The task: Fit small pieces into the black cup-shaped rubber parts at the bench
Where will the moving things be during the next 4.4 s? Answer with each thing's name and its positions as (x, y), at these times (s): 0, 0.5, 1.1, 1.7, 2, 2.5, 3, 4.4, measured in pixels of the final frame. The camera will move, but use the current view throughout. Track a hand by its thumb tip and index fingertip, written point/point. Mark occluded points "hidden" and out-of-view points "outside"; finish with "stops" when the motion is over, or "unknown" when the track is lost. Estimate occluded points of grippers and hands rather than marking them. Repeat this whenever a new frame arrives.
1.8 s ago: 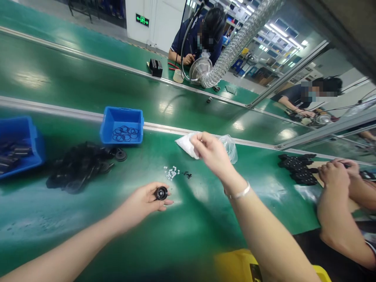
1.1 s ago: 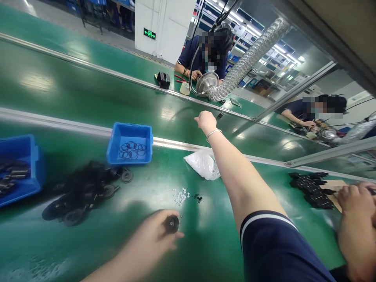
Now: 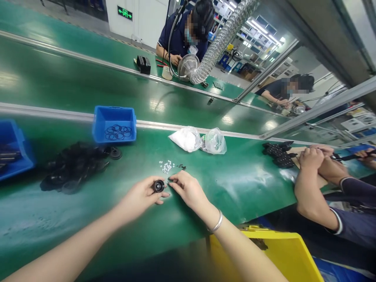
left hand: (168, 192)/(166, 182) (167, 194)/(168, 183) (163, 194)/(167, 183) (161, 195)/(166, 184) (162, 194)/(167, 184) (158, 188)/(163, 175) (147, 180)/(160, 168) (157, 191)/(161, 175)
right hand: (171, 184)/(170, 182) (165, 185)/(164, 187) (162, 187)/(158, 188) (161, 187)/(159, 189) (162, 186)/(160, 187) (166, 184)/(162, 180) (161, 186)/(158, 182) (161, 188)/(154, 184)

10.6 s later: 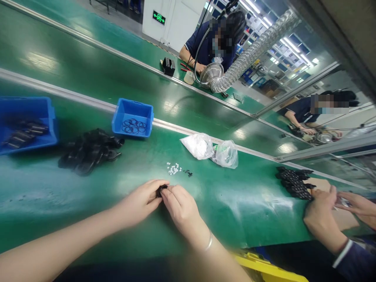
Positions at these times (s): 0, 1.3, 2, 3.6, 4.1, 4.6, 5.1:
black cup-shaped rubber part: hidden hidden hidden (147, 173) (155, 186) (163, 200) (165, 198)
left hand: (161, 199)/(169, 186) (165, 197)/(170, 184) (164, 193)/(167, 181) (147, 178)/(149, 167) unknown
right hand: (165, 197)/(160, 192) (167, 193)/(162, 188) (166, 198)/(158, 186) (187, 180)/(185, 179) (181, 174)/(181, 174) (189, 189)/(188, 191) (173, 204)/(168, 202)

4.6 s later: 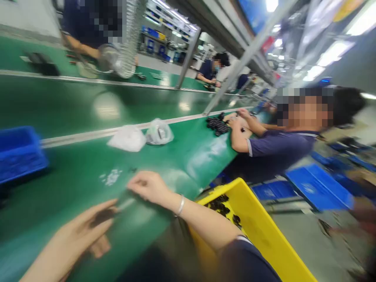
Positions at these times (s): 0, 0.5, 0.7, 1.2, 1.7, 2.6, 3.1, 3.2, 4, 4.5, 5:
black cup-shaped rubber part: (103, 216) (100, 215) (104, 214) (101, 212) (98, 211) (99, 210) (101, 209) (102, 208) (99, 210) (92, 214) (172, 159)
left hand: (112, 217)/(113, 204) (108, 221)/(115, 201) (104, 223)/(115, 201) (105, 220)/(115, 198) (108, 212)/(112, 198) (105, 216)/(111, 199) (104, 215)/(110, 198) (104, 215)/(110, 198) (99, 210)/(107, 199) (97, 216)/(104, 194) outside/(2, 199)
right hand: (128, 186)/(129, 188) (113, 213)/(106, 215) (114, 214)/(108, 216) (109, 217)/(103, 217) (125, 173)/(126, 172) (104, 208)/(99, 211) (112, 212)/(94, 212) (114, 215)/(94, 211) (118, 205)/(100, 198) (110, 220)/(94, 210) (148, 162)/(149, 158)

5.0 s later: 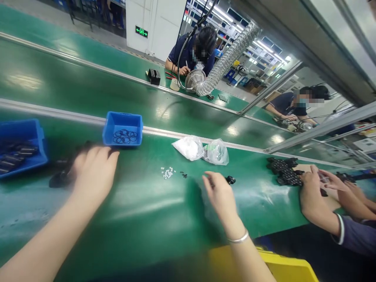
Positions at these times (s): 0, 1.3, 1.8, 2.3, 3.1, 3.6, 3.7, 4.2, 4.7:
black cup-shaped rubber part: (230, 180) (230, 180) (230, 180) (230, 180) (255, 182) (262, 176) stops
black cup-shaped rubber part: hidden (164, 201) (166, 200) (169, 199) (182, 209) (188, 204) (185, 202) (171, 199) (155, 194)
left hand: (112, 162)/(117, 156) (166, 205)/(171, 197) (163, 213)/(171, 196) (162, 213)/(171, 197) (165, 210)/(169, 197) (172, 207)/(173, 200) (172, 207)/(173, 200) (171, 206)/(172, 198) (167, 205)/(172, 196)
right hand: (205, 179)/(205, 174) (176, 197)/(175, 201) (167, 209)/(163, 205) (166, 211)/(160, 206) (256, 185)/(269, 182) (188, 177)/(186, 179) (187, 176)/(185, 175) (183, 174)/(181, 176) (166, 201)/(164, 201)

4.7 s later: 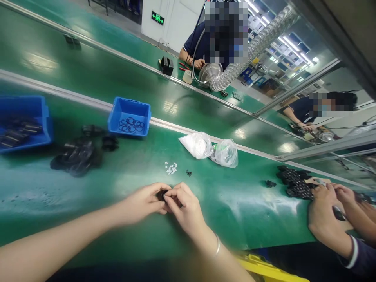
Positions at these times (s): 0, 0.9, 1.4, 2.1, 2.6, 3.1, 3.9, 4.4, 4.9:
black cup-shaped rubber part: (163, 195) (158, 189) (163, 190) hidden hidden (305, 202) stops
right hand: (168, 198)/(166, 197) (169, 211)/(163, 195) (174, 207)/(172, 190) (164, 210)/(161, 195) (168, 210)/(167, 195) (245, 190)/(251, 186) (180, 172)/(178, 174) (180, 172)/(177, 173) (179, 174)/(178, 176)

